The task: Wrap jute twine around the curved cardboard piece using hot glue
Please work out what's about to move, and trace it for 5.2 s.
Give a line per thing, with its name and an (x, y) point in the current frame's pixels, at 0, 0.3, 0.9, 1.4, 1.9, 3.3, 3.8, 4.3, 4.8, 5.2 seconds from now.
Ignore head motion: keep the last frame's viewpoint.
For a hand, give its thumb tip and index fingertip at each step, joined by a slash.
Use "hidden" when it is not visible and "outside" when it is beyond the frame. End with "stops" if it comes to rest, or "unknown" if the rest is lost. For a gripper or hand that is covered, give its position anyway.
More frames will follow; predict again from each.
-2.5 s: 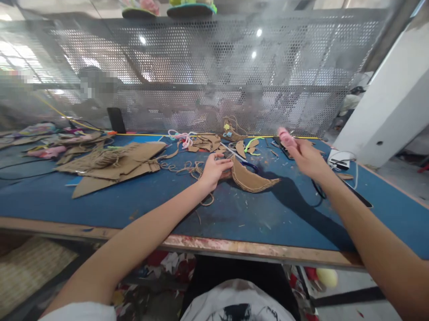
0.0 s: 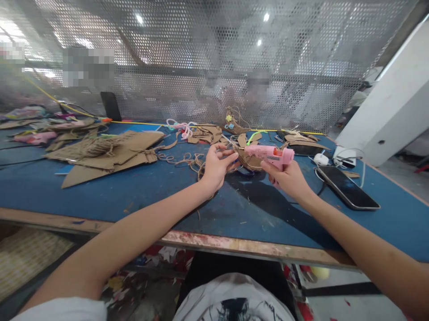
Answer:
crescent-shaped cardboard piece: (251, 161) (251, 161) (247, 146) (241, 149) (273, 222) (269, 190) (268, 192) (268, 191) (262, 183) (261, 174)
pink hot glue gun: (271, 155) (273, 154) (270, 157) (288, 156) (291, 159) stops
loose jute twine strand: (194, 163) (194, 164) (190, 163) (187, 163) (207, 164) (204, 168) stops
left hand: (239, 155)/(225, 150) (238, 154)/(225, 149) (229, 147)/(214, 143) (220, 144)/(210, 142) (260, 182)/(248, 173) (258, 170)/(255, 165) (256, 172)/(255, 169) (256, 171)/(252, 170) (256, 168)/(249, 167) (253, 162)/(245, 161)
right hand: (259, 164)/(260, 169) (261, 163)/(268, 173) (260, 165)/(258, 166) (286, 164)/(295, 159) (261, 181)/(249, 163) (260, 172)/(255, 174) (261, 175)/(254, 177) (261, 175)/(256, 168) (265, 177)/(252, 168) (269, 174)/(259, 157)

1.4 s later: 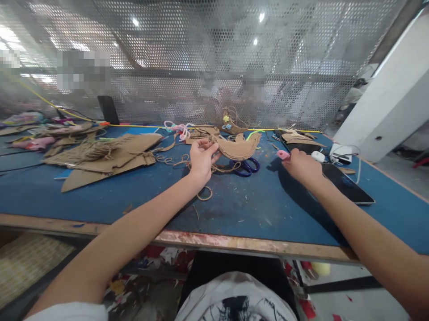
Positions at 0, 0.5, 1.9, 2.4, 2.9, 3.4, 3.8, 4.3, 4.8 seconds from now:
crescent-shaped cardboard piece: (238, 149) (270, 220) (266, 188) (265, 191) (264, 189) (259, 182) (258, 173) (260, 169) (262, 155)
loose jute twine strand: (185, 164) (204, 165) (202, 169) (202, 170) (202, 170) (201, 170) stops
left hand: (217, 145)/(207, 143) (256, 181)/(245, 172) (254, 169)/(252, 164) (253, 171)/(251, 168) (252, 170)/(248, 169) (253, 168)/(246, 167) (250, 161)/(241, 161) (243, 157)/(238, 157) (240, 145)/(240, 152)
right hand: (283, 163)/(292, 158) (258, 180)/(246, 162) (257, 171)/(252, 173) (257, 174)/(251, 176) (258, 174)/(253, 167) (261, 176)/(248, 167) (266, 173)/(255, 157) (255, 181)/(248, 159) (265, 164)/(263, 148)

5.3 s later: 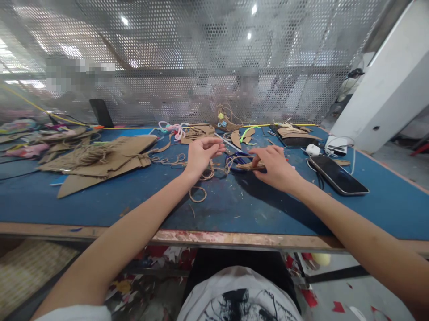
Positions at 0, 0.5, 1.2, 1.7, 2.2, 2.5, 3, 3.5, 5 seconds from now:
crescent-shaped cardboard piece: (252, 166) (250, 173) (253, 168) (250, 134) (266, 133) (264, 133) (264, 134) (265, 134) (243, 148)
loose jute twine strand: (208, 173) (209, 173) (193, 166) (191, 165) (199, 167) (198, 167) (198, 168) (191, 164) (192, 169)
left hand: (222, 145)/(223, 141) (232, 150)/(220, 145) (235, 162)/(233, 160) (231, 151)/(227, 153) (245, 156)/(243, 161) (244, 156)/(242, 161) (231, 145)/(242, 159) (228, 143)/(227, 155) (238, 154)/(235, 161)
right hand: (257, 169)/(246, 156) (252, 179)/(245, 166) (256, 157)/(265, 152) (255, 153)/(264, 168) (247, 160)/(246, 165) (246, 161)/(250, 168) (247, 159)/(251, 168) (247, 159)/(250, 167) (257, 151)/(253, 147)

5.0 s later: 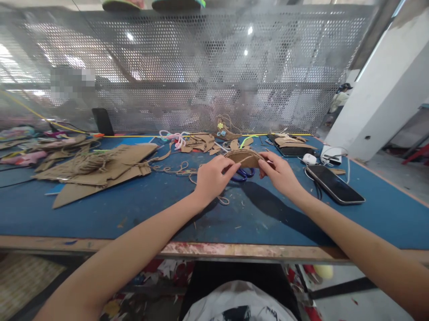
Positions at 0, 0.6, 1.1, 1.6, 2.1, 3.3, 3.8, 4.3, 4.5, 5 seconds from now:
crescent-shaped cardboard piece: (244, 158) (261, 137) (255, 171) (250, 187) (250, 189) (260, 193) (267, 211) (241, 159) (229, 150) (229, 145)
loose jute twine strand: (194, 178) (202, 178) (196, 175) (198, 179) (197, 180) (197, 177) (200, 179) (207, 191) (204, 189) (206, 193)
left hand: (239, 164)/(236, 170) (245, 175)/(241, 182) (237, 159)/(240, 162) (250, 174)/(248, 167) (249, 177)/(250, 167) (250, 179)/(249, 176) (258, 183)/(250, 181) (222, 160)/(225, 157) (214, 153)/(216, 150) (217, 149)/(213, 148)
right hand: (258, 161)/(253, 157) (287, 143)/(284, 134) (276, 147)/(268, 146) (258, 166)/(254, 161) (258, 168)/(256, 162) (267, 160)/(269, 161) (254, 172)/(254, 171) (270, 173)/(276, 167) (278, 167)/(281, 166) (257, 166)/(253, 163)

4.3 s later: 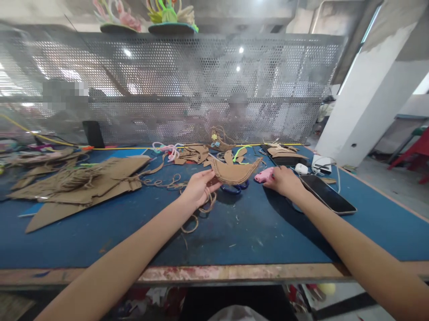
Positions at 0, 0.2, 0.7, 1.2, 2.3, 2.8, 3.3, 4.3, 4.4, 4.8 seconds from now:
crescent-shaped cardboard piece: (235, 172) (224, 163) (223, 159) (227, 158) (221, 152) (222, 154) stops
pink hot glue gun: (265, 176) (267, 175) (259, 173) (251, 177) (261, 167) (263, 166) (260, 171) (256, 174) stops
loose jute twine strand: (201, 207) (199, 205) (200, 209) (201, 207) (203, 197) (203, 197) (204, 198) stops
left hand: (217, 174)/(220, 170) (209, 167)/(211, 164) (211, 163)/(207, 162) (213, 164)/(210, 162) (206, 159)/(202, 157) (208, 161)/(203, 160) stops
right hand: (265, 184)/(271, 178) (273, 178)/(276, 177) (251, 180)/(248, 176) (246, 185)/(240, 178) (254, 176)/(250, 174) (257, 171)/(257, 172) (254, 176)/(262, 182) (250, 182)/(257, 183) (251, 180)/(257, 182) (257, 178)/(261, 181)

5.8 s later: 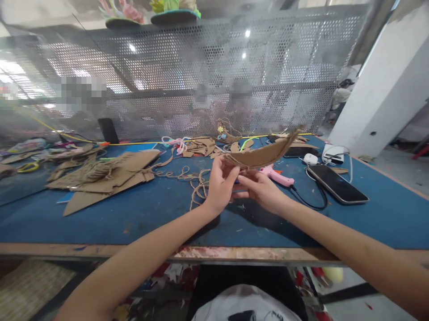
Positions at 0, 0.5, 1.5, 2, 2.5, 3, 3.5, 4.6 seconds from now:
crescent-shaped cardboard piece: (263, 156) (250, 153) (236, 158) (236, 163) (240, 163) stops
loose jute twine strand: (200, 187) (200, 188) (241, 185) (238, 190) stops
left hand: (242, 166)/(234, 162) (236, 162)/(227, 161) (219, 155)/(217, 145) (223, 155)/(221, 145) (230, 164)/(226, 145) (230, 164)/(225, 147) (230, 165)/(224, 146) (233, 166)/(225, 143)
right hand: (238, 179)/(234, 173) (237, 179)/(241, 183) (266, 155)/(273, 159) (262, 161)/(268, 167) (261, 162)/(269, 168) stops

